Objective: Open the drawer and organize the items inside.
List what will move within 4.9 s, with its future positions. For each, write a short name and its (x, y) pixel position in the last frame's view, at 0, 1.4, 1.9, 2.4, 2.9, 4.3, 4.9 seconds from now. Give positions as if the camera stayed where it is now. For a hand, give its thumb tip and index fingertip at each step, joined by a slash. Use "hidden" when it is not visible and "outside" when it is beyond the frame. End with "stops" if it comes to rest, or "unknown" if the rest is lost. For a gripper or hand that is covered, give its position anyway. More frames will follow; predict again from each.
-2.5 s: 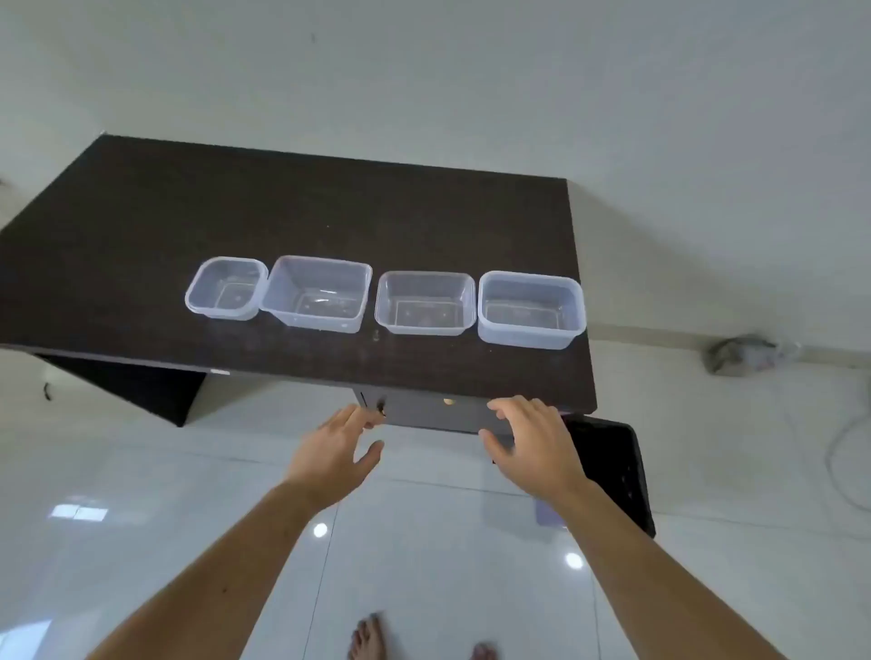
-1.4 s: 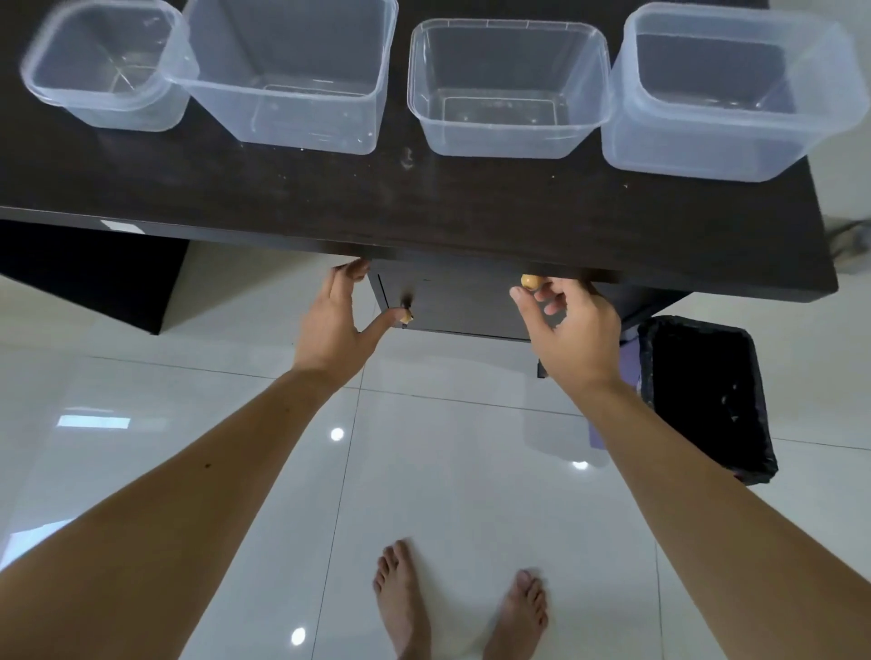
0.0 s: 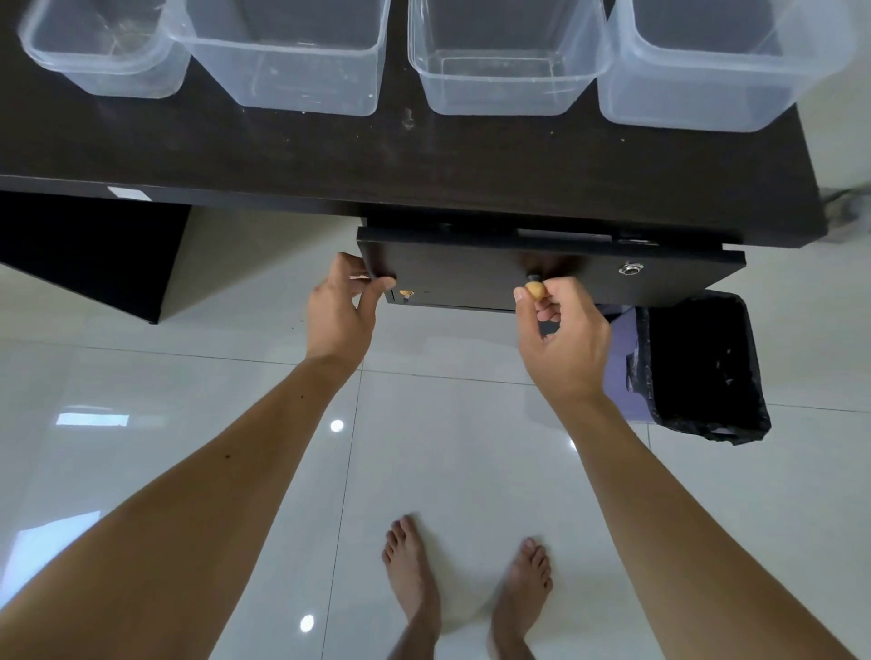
black drawer with wooden knob: (544, 265) (543, 350) stops
white card: hidden (582, 410) (582, 410) (582, 410) (566, 403) (572, 378) (566, 359)
left hand: (387, 275)/(369, 274) (375, 450)/(354, 442) (349, 473)/(334, 461) (495, 393)/(478, 340) (481, 398)/(502, 322) (472, 381)/(485, 343) (461, 332)/(471, 334)
right hand: (527, 290)/(539, 306) (534, 480)/(550, 488) (562, 513)/(569, 490) (593, 422)/(606, 382) (571, 403)/(571, 359) (601, 364)/(592, 361) (595, 344)/(589, 341)

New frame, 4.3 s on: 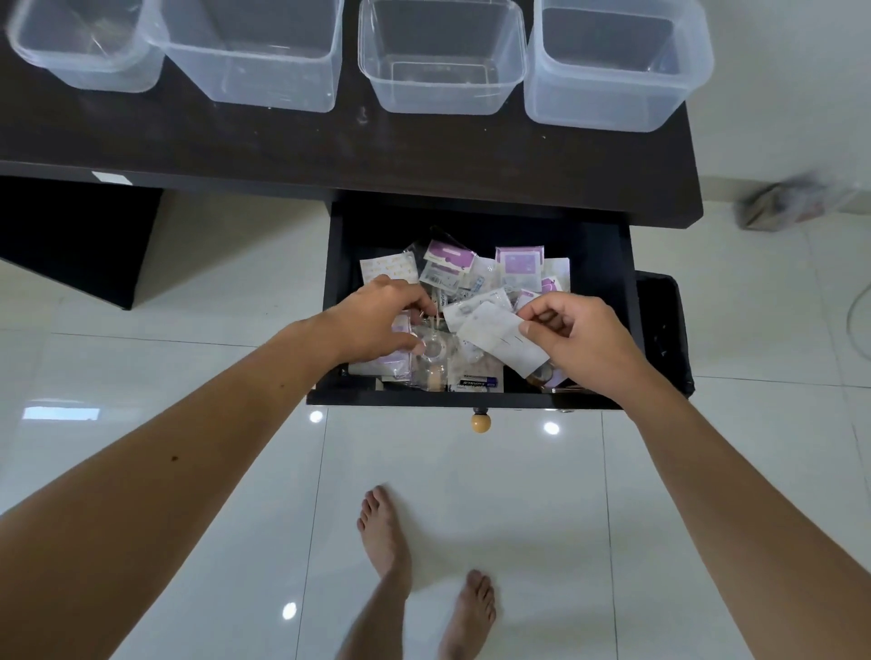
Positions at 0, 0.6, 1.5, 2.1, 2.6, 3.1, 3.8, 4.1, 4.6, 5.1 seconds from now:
white card: (502, 337) (496, 322) (445, 350) (444, 340) (427, 318) (422, 338) (409, 323) (403, 318) (413, 322) hidden
bunch of clear and purple packets: (392, 348) (404, 333) (414, 366) (429, 366) (411, 349) (452, 340) (440, 325) (432, 319) (439, 329) (442, 330)
clear packet with barcode label: (474, 306) (476, 311) (479, 317) (506, 297) (478, 312) (465, 337) (451, 321) (446, 314) hidden hidden
purple and white packet: (543, 328) (543, 328) (543, 328) (543, 328) (543, 328) (543, 328) (524, 290) (521, 269) (460, 333) (445, 330)
left hand: (422, 344)/(434, 312) (411, 301)/(419, 303) (417, 343)/(452, 311) (424, 336)/(444, 315) (429, 309)/(435, 289) (426, 345)/(453, 321) (430, 323)/(438, 303) (426, 318)/(432, 294) (446, 339)/(446, 296) (426, 333)/(450, 297)
right hand: (526, 326)/(519, 323) (520, 309)/(514, 306) (501, 311)/(508, 285) (534, 282)/(541, 277) (502, 297)/(511, 288) (521, 300)/(535, 284) (537, 280)/(541, 274) (541, 247)/(541, 246) (455, 324)/(475, 303) (522, 319)/(526, 280)

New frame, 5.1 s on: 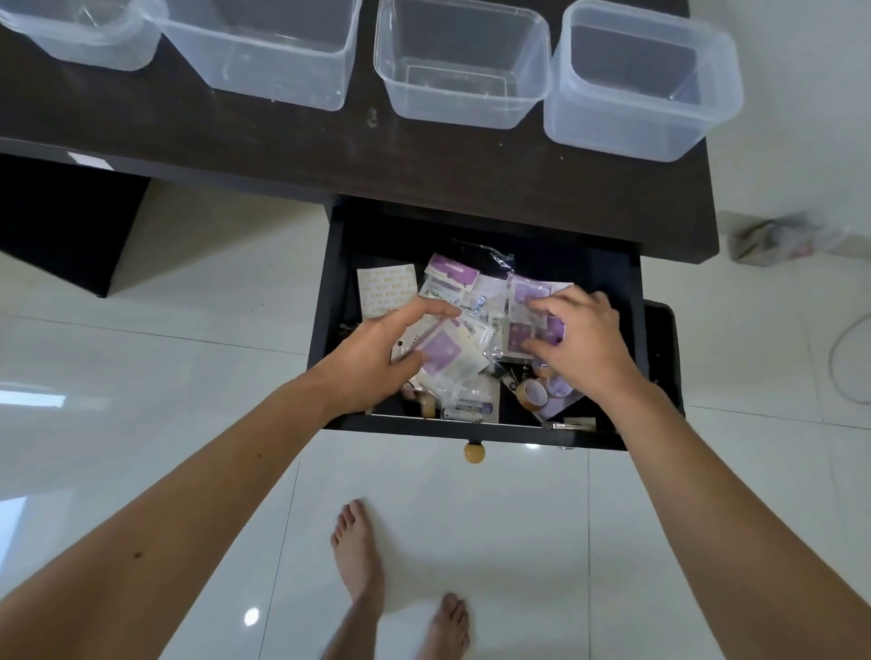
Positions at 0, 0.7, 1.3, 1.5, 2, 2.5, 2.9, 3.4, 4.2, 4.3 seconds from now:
bunch of clear and purple packets: (444, 354) (444, 324) (436, 327) (437, 327) (435, 324) (438, 313) (379, 319) (350, 310) (367, 326) (367, 327)
small packet with purple square: (529, 301) (458, 318) (445, 324) (445, 327) (439, 318) hidden hidden hidden hidden hidden
purple dotted packet: (521, 339) (526, 339) (530, 340) (524, 332) (528, 343) (464, 341) (388, 341) (362, 331) (381, 347) (381, 348)
clear plastic wrapper: hidden hidden hidden hidden hidden hidden (480, 275) (474, 259) (398, 312) (381, 306)
left hand: (424, 353)/(452, 317) (442, 325)/(436, 304) (423, 338)/(425, 293) (426, 342)/(445, 287) (423, 341)/(439, 308) (439, 326)/(436, 298) (363, 314)/(366, 292) (337, 316)/(337, 290) (350, 326)/(353, 303) (352, 330)/(350, 305)
right hand: (524, 343)/(530, 302) (478, 345)/(471, 337) (500, 340)/(502, 317) (516, 340)/(527, 306) (529, 329)/(531, 321) (471, 326)/(483, 326) (485, 299)/(496, 298) (481, 278)/(486, 293) (436, 301)/(442, 297) (414, 304)/(423, 302)

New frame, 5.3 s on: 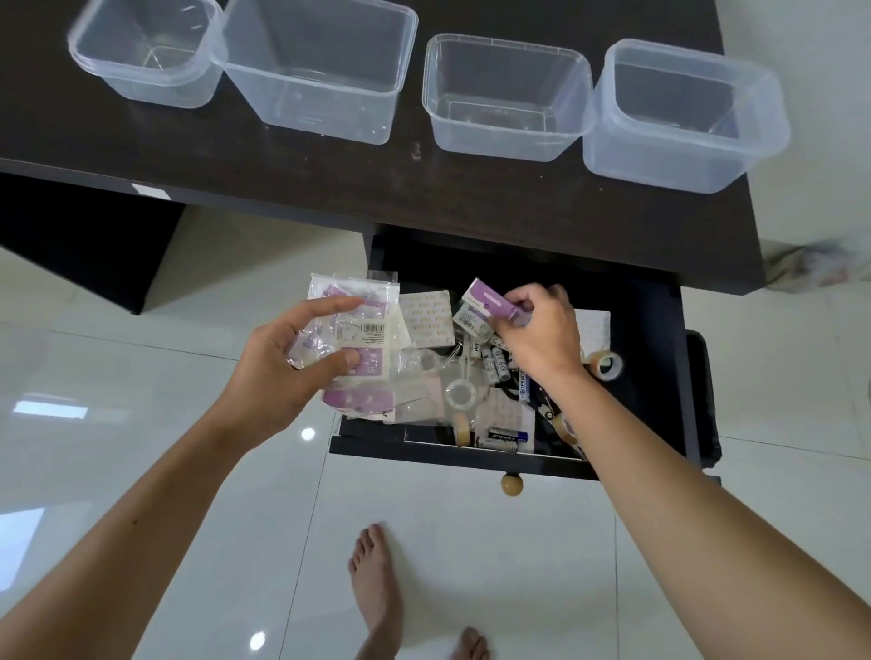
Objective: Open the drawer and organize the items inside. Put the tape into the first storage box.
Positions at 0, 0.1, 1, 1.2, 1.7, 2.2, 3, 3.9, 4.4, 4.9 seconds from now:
bunch of clear and purple packets: (354, 343) (352, 344) (325, 354) (320, 355) (339, 365) (410, 380) (815, 374) (697, 399) hidden hidden
purple dotted packet: (359, 365) (356, 367) (317, 414) (308, 416) (328, 427) (401, 447) hidden hidden hidden hidden
packet with purple header: (490, 310) (493, 308) (340, 349) (333, 351) (352, 362) (428, 379) (839, 357) (704, 386) hidden hidden
clear plastic bags: (433, 388) (433, 388) (433, 388) (425, 390) (435, 390) (558, 322) (844, 426) (707, 421) hidden hidden
left hand: (358, 356)/(360, 306) (354, 357)/(358, 306) (333, 355)/(321, 315) (323, 357)/(315, 318) (342, 364)/(333, 326) (413, 378)/(408, 338) (807, 370)/(812, 281) (701, 392)/(673, 363) (766, 372)/(750, 341) (682, 344)/(683, 314)
right hand: (489, 317)/(501, 304) (505, 309)/(509, 305) (451, 364)/(450, 339) (442, 393)/(456, 352) (466, 373)/(467, 368) (577, 339)/(582, 334) (829, 382)/(830, 353) (714, 399)/(720, 388) (774, 386)/(782, 370) (744, 357)/(756, 327)

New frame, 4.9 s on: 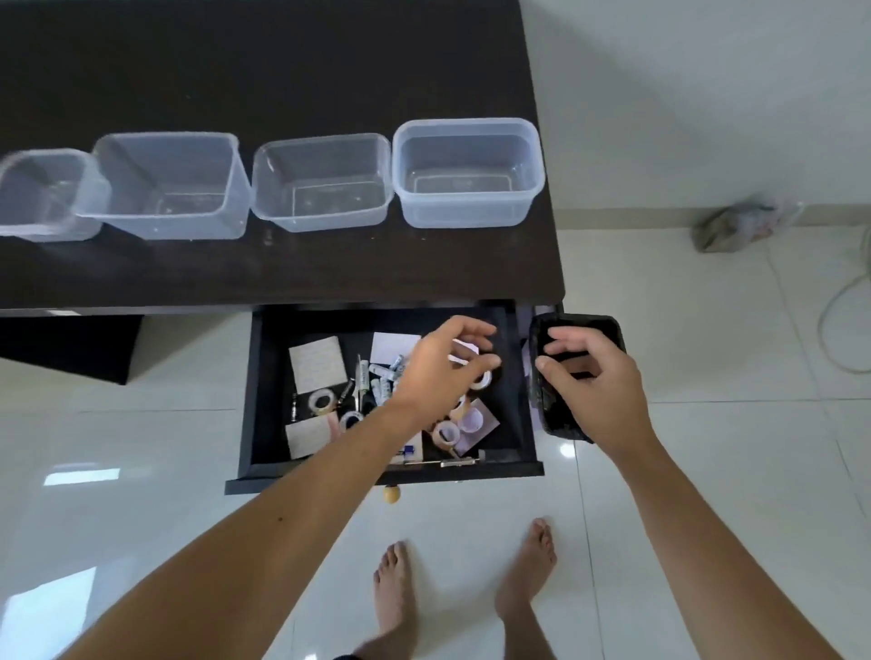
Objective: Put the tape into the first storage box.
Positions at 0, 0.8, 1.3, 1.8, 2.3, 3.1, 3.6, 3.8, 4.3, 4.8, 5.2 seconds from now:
bunch of small tape rolls: (459, 407) (454, 402) (460, 399) (451, 419) (446, 420) (466, 395) (465, 413) (465, 420) (453, 398) (462, 375) (467, 371)
bunch of small tape rolls: (442, 373) (442, 373) (441, 376) (361, 379) (338, 417) (345, 409) (336, 425) (341, 430) (346, 427) (344, 411) (343, 407)
left hand: (494, 359)/(491, 334) (421, 384)/(415, 354) (437, 390)/(450, 355) (363, 393)/(386, 360) (338, 441)/(362, 407) (348, 425)/(370, 380) (349, 462)/(350, 433) (346, 464)/(361, 438) (357, 442)/(359, 429) (357, 427)/(366, 402) (358, 424)/(368, 400)
right hand: (542, 362)/(550, 335) (456, 411)/(452, 389) (455, 414)/(453, 384) (438, 450)/(437, 422) (427, 434)/(421, 411) (451, 413)/(437, 404) (468, 429)/(448, 417) (470, 425)/(456, 417) (452, 425)/(438, 398) (461, 398)/(433, 373) (471, 396)/(450, 378)

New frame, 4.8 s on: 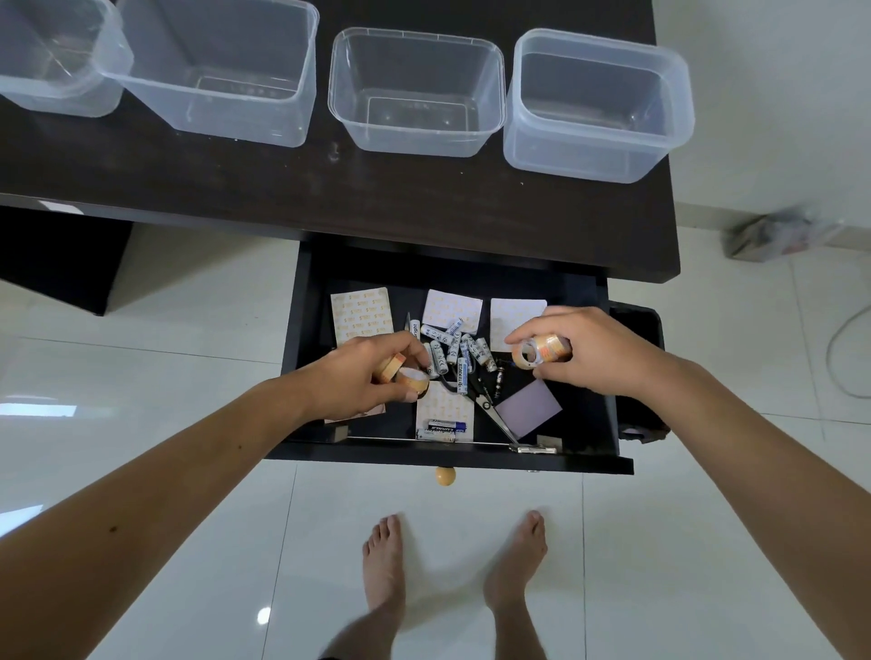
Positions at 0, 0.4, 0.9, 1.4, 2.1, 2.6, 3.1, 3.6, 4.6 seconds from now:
bunch of small tape rolls: (542, 350) (545, 346) (548, 350) (544, 348) (517, 342) (526, 324) (518, 331) (492, 320) outside
bunch of small tape rolls: (401, 374) (401, 369) (389, 358) (390, 361) (362, 362) (366, 359) (370, 356) (360, 345) outside
left hand: (414, 394)/(429, 367) (416, 391)/(431, 365) (424, 384)/(428, 353) (424, 381)/(432, 358) (382, 370)/(358, 324) (384, 367)/(361, 349) (390, 363)/(384, 329) (383, 357)/(386, 323) outside
right hand: (536, 375)/(507, 343) (545, 374)/(524, 352) (550, 382)/(526, 359) (556, 358)/(537, 359) (501, 368)/(493, 356) (514, 350)/(508, 339) (508, 357)/(500, 346) (475, 352)/(465, 334) outside

